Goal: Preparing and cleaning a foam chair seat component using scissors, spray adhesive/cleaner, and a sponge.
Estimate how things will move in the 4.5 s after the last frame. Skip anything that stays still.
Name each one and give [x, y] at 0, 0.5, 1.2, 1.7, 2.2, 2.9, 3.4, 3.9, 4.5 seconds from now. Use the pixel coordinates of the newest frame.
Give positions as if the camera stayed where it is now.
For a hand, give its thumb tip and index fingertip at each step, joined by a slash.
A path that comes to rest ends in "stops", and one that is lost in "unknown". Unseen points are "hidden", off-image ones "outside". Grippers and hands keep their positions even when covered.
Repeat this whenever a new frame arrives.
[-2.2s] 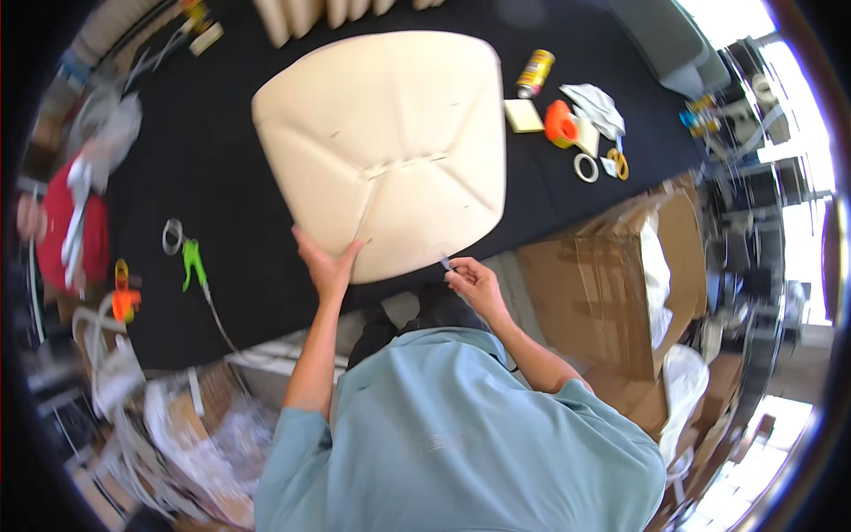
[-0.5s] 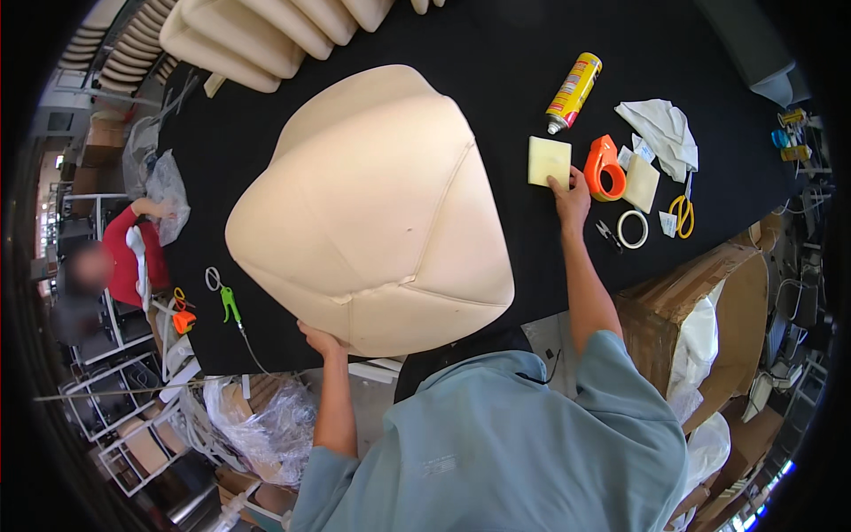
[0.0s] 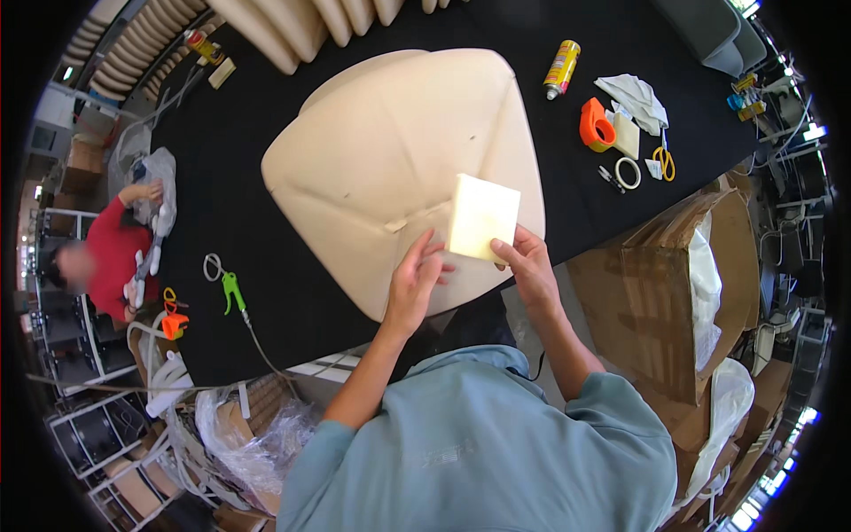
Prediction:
pale yellow square sponge: [483, 219] [497, 182] [337, 145] [374, 71] [392, 134] [381, 92] [381, 123] [419, 67] [398, 72]
left hand: [430, 252]/[434, 236] [419, 282]/[427, 273] [316, 230]/[309, 219] [323, 226]/[320, 219] [323, 227]/[321, 223] [327, 223]/[323, 219] stops
right hand: [494, 238]/[487, 229] [489, 199]/[503, 169] [366, 164]/[339, 134] [392, 104]/[378, 73] [407, 152]/[381, 119] [397, 119]/[383, 90] [410, 147]/[380, 115] [411, 104]/[402, 74] [409, 108]/[392, 76]

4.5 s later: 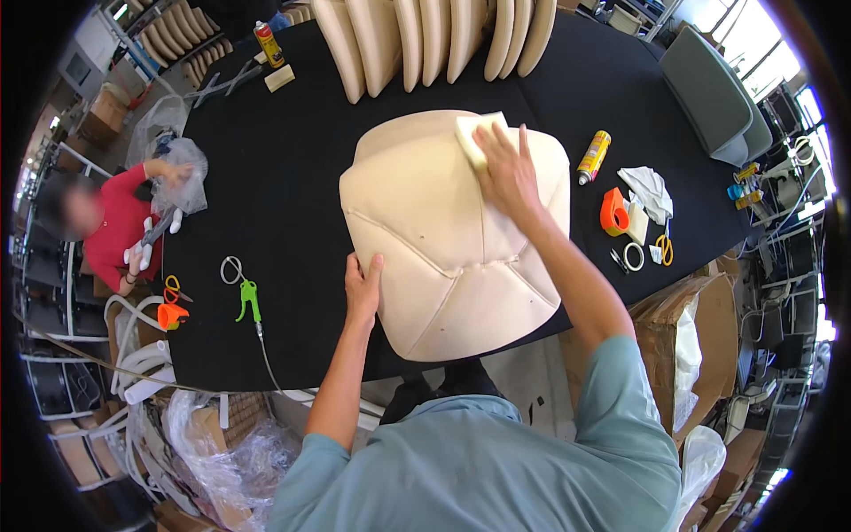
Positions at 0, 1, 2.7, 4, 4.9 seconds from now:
pale yellow square sponge: [481, 140] [475, 199] [545, 130] [407, 255] [591, 241]
left hand: [378, 253]/[374, 253] [379, 255]/[373, 254] [324, 355]/[325, 348] [346, 360]/[351, 356] [335, 342]/[339, 337]
right hand: [480, 173]/[474, 141] [486, 223]/[466, 188] [542, 151]/[541, 135] [436, 265]/[417, 233] [583, 238]/[593, 229]

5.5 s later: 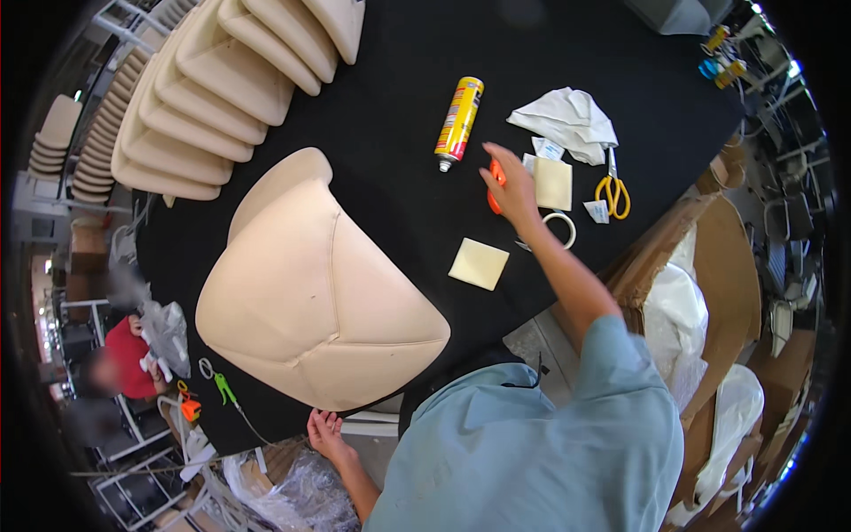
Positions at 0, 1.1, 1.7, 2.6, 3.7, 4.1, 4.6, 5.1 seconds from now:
pale yellow square sponge: [479, 263] [479, 263] [479, 263] [479, 263] [492, 251] [500, 255] [501, 276] [505, 273]
pale yellow square sponge: [553, 184] [553, 184] [553, 184] [553, 184] [570, 180] [520, 241] [555, 268] [401, 292]
yellow spray cleaner can: [459, 122] [483, 300] [564, 292] [550, 280] [468, 135] stops
left hand: [313, 415]/[313, 408] [490, 366]/[493, 323] [459, 343]/[462, 328] [470, 283]/[446, 264] [476, 274]/[466, 271] [486, 266]/[478, 262] [490, 296]/[470, 286] [308, 377]/[288, 367]
right hand: [485, 178]/[488, 151] [503, 273]/[508, 199] [560, 292]/[570, 256] [515, 266]/[499, 234] [565, 180]/[578, 161] [542, 256]/[529, 248] [566, 264]/[563, 251] [414, 300]/[404, 274]

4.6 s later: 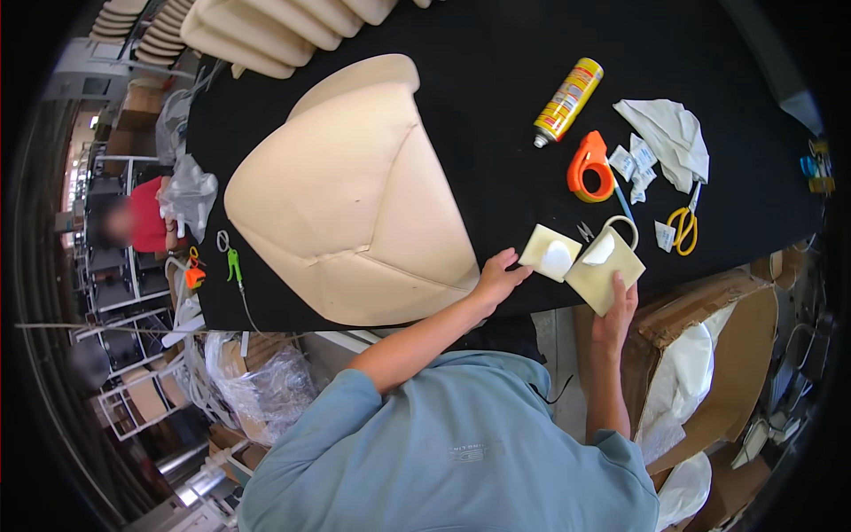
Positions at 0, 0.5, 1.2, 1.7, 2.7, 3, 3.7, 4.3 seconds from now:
beige upholstered chair seat: [350, 206] [350, 206] [378, 189] [379, 190] [374, 187] [376, 185] [386, 181] [384, 179]
pale yellow square sponge: [605, 270] [438, 235] [387, 269] [375, 180] [450, 235] [317, 274] [471, 249] [370, 265]
left hand: [528, 267]/[513, 249] [319, 281]/[302, 265] [258, 227]/[285, 210] [260, 225]/[288, 212] [254, 227]/[279, 214] [257, 225]/[282, 210] [273, 220]/[296, 206] [266, 219]/[286, 200]
right hand: [615, 271]/[617, 257] [457, 241]/[458, 211] [408, 269]/[390, 238] [404, 199]/[385, 161] [430, 248]/[425, 217] [344, 280]/[324, 258] [480, 245]/[501, 230] [381, 259]/[388, 243]

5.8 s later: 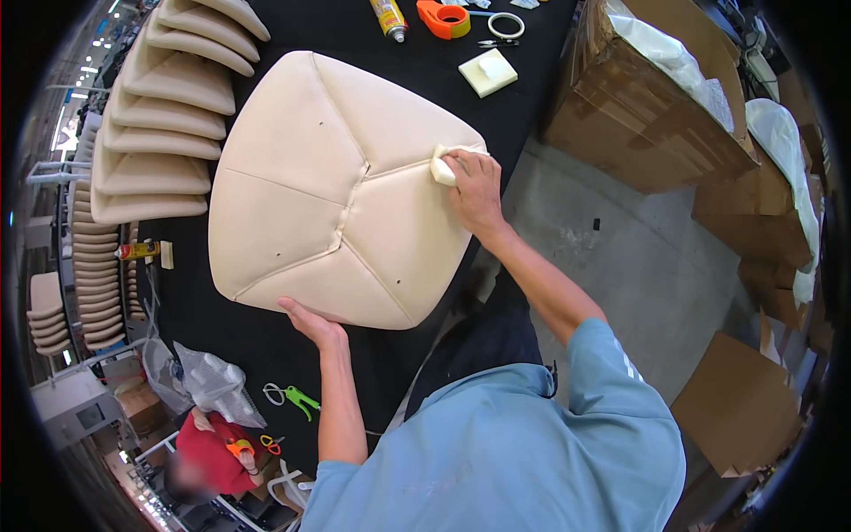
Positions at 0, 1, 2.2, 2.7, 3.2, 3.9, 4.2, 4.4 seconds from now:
pale yellow square sponge: [453, 164] [473, 137] [492, 149] [463, 158] [460, 124] [472, 142] [442, 263] [472, 175]
left hand: [277, 302]/[286, 281] [275, 305]/[286, 285] [282, 300]/[295, 280] [273, 313]/[286, 295] [270, 318]/[281, 300] [288, 310]/[303, 287] [330, 312]/[351, 289] [348, 312]/[373, 293]
right hand: [463, 173]/[455, 153] [462, 175]/[458, 143] [494, 172]/[479, 144] [475, 180]/[461, 156] [469, 147]/[461, 117] [473, 162]/[469, 134] [452, 275]/[438, 245] [465, 219]/[465, 178]

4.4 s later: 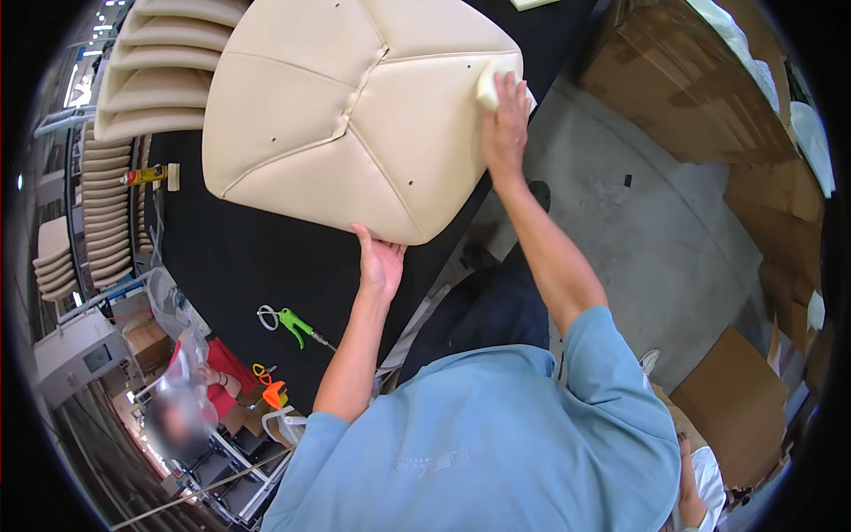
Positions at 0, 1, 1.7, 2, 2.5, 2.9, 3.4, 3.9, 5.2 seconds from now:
beige upholstered chair seat: [356, 101] [349, 122] [334, 112] [334, 112] [334, 112] [334, 112] [351, 95] [350, 97] [343, 105]
pale yellow square sponge: [499, 88] [439, 205] [363, 225] [333, 208] [370, 136] [460, 250] [564, 7] [537, 21] [409, 123]
left hand: [349, 227]/[380, 213] [359, 226]/[400, 212] [381, 279]/[403, 269] [379, 284]/[400, 274] [390, 276]/[409, 269] [375, 232]/[388, 220] [354, 236]/[372, 225] [355, 242]/[372, 231] [372, 290]/[391, 284]
right hand: [488, 135]/[491, 90] [447, 227]/[417, 208] [370, 235]/[344, 237] [364, 222]/[333, 229] [415, 153]/[358, 155] [478, 253]/[450, 242] [571, 21]/[569, 5] [547, 27]/[536, 16] [433, 163]/[400, 133]

